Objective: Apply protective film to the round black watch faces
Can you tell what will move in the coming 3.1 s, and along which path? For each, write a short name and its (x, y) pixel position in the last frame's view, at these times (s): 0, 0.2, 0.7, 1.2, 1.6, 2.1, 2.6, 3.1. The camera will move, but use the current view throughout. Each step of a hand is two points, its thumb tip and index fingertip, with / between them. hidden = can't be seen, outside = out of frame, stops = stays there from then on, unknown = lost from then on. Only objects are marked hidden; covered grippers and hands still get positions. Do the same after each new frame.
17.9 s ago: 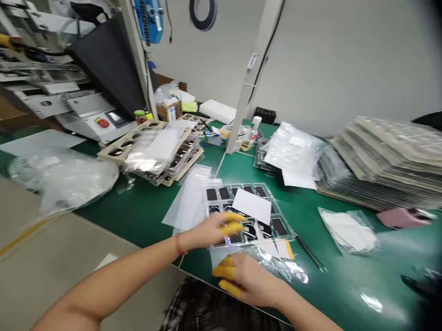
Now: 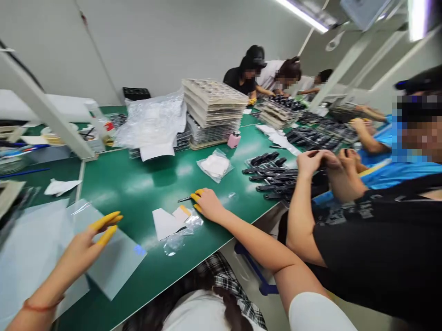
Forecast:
clear film scraps: (181, 237) (181, 237) (181, 237) (179, 230) (181, 238) (154, 256) (114, 291) outside
white folded wipe: (166, 223) (167, 227) (166, 244) (117, 214) stops
small white card with yellow edge: (182, 214) (182, 214) (178, 215) (176, 196) stops
black tweezers: (189, 198) (190, 192) (200, 187) stops
translucent film sheet: (110, 253) (110, 253) (110, 253) (110, 253) (110, 253) (110, 253) (110, 253) (70, 270)
left hand: (117, 225)/(122, 215) (160, 229)/(162, 213) (162, 241)/(169, 241) (172, 237)/(169, 213) (169, 245)/(172, 247) (144, 252)/(148, 243) (104, 299)/(110, 288) outside
right hand: (193, 205)/(191, 199) (193, 193)/(191, 194) (179, 224)/(179, 214) (184, 217)/(177, 203) (193, 220)/(190, 225) (160, 248)/(157, 249) (118, 297)/(103, 266) (79, 296)/(82, 262)

